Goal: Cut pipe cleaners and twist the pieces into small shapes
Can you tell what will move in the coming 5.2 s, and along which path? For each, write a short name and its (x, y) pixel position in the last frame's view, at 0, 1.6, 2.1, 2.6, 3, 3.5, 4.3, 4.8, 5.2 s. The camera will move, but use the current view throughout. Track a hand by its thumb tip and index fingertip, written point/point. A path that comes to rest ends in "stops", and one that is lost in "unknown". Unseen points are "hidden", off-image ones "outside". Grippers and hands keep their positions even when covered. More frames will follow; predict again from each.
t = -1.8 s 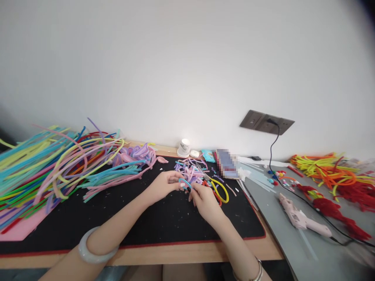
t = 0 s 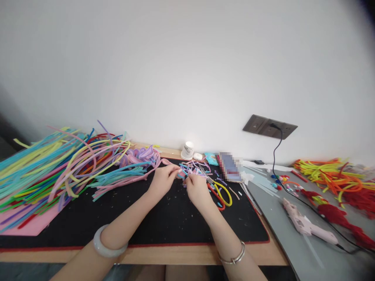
small blue pipe cleaner petal: (183, 172) (175, 160) stops
small bunch of mint green pipe cleaners: hidden hidden hidden hidden hidden hidden (170, 163) (180, 179) (179, 178)
right hand: (190, 178)/(186, 185) (136, 164)/(131, 163) (140, 173)/(136, 176) (119, 174)/(120, 176) (126, 172)/(122, 174) (132, 165)/(125, 166) (168, 158)/(166, 162) (180, 178)/(178, 187) (180, 183)/(177, 188)

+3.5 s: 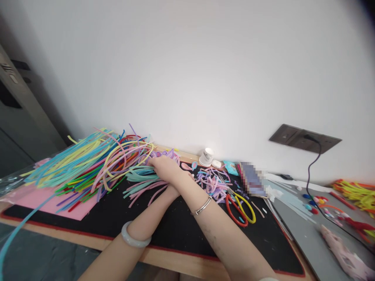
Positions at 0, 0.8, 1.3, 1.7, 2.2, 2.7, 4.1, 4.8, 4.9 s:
small bunch of mint green pipe cleaners: hidden (193, 169) (202, 186) (200, 185) (199, 182) (199, 184) (203, 198) (203, 203) (202, 203)
right hand: (157, 167)/(150, 168) (193, 165)/(190, 168) (201, 186)/(200, 194) (201, 190)/(197, 196) (200, 191)/(200, 195) (205, 184)/(199, 189) (209, 193)/(206, 188) (209, 193)/(210, 194) (209, 193)/(210, 195)

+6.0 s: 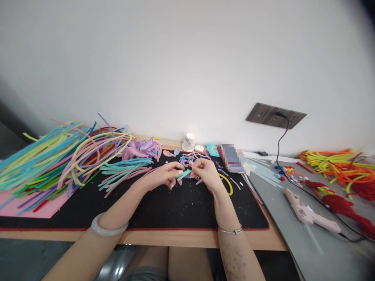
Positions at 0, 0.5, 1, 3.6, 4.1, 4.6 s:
left hand: (182, 173)/(184, 174) (184, 169)/(182, 175) (182, 164)/(178, 172) unknown
right hand: (191, 168)/(195, 169) (193, 165)/(197, 166) (190, 165)/(197, 161) (144, 153)/(142, 157) (152, 154)/(146, 155) (149, 145)/(144, 144)

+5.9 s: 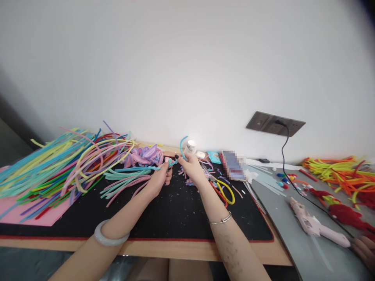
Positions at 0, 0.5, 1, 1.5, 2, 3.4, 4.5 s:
small bunch of mint green pipe cleaners: (171, 163) (171, 170) (173, 167) (178, 168) (180, 168) (184, 174) (187, 181)
light blue pipe cleaner: hidden (172, 137) (194, 157) (197, 169) (193, 168) (188, 178) (185, 176)
left hand: (171, 159)/(171, 169) (182, 171)/(174, 174) (173, 162)/(177, 170) (180, 166)/(181, 169) (181, 167)/(180, 172) (184, 171)/(178, 181) (187, 176)/(183, 186)

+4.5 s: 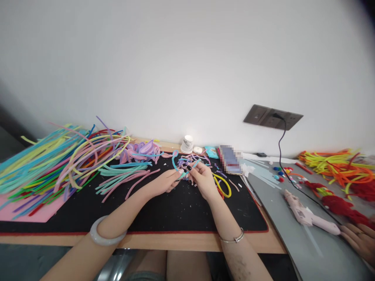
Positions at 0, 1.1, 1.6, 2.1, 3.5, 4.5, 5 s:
small bunch of mint green pipe cleaners: (183, 176) (183, 197) (182, 178) (185, 176) (187, 174) (188, 172) (186, 170)
light blue pipe cleaner: (180, 170) (187, 188) (189, 172) (191, 170) (192, 170) (193, 169) (194, 167)
left hand: (183, 171)/(179, 181) (190, 191)/(179, 199) (184, 172)/(180, 183) (185, 174)/(179, 182) (187, 174)/(185, 182) (185, 171)/(183, 182) (183, 169)/(181, 179)
right hand: (190, 167)/(188, 169) (186, 179)/(186, 178) (197, 164)/(198, 166) (198, 164)/(199, 167) (198, 164)/(200, 169) (202, 161)/(203, 167) (191, 167)/(192, 170)

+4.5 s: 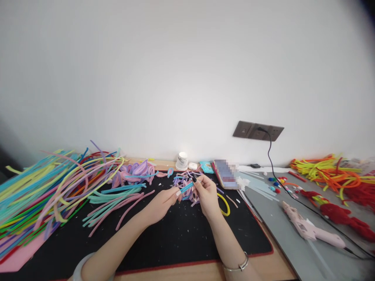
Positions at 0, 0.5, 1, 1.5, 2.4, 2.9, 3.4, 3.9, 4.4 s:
small bunch of mint green pipe cleaners: (182, 192) (180, 190) (179, 189) (180, 194) (180, 196) (181, 194) (180, 193) (169, 201) (175, 195)
light blue pipe cleaner: (187, 187) (188, 185) (185, 185) (186, 190) (183, 190) (182, 191) (181, 189) (175, 183) (164, 184)
left hand: (179, 191)/(178, 202) (177, 189)/(176, 200) (175, 188)/(175, 198) (177, 193)/(176, 204) (177, 195)/(177, 204) (178, 194)/(180, 201) (178, 193)/(175, 202) (178, 191)/(178, 194) (173, 185)/(172, 188)
right hand: (195, 179)/(197, 185) (185, 186)/(186, 188) (186, 190)/(181, 189) (183, 194)/(179, 192) (183, 191)/(187, 198) (184, 188)/(188, 195) (184, 191)/(186, 196) (189, 186)/(185, 180) (180, 196)/(175, 196)

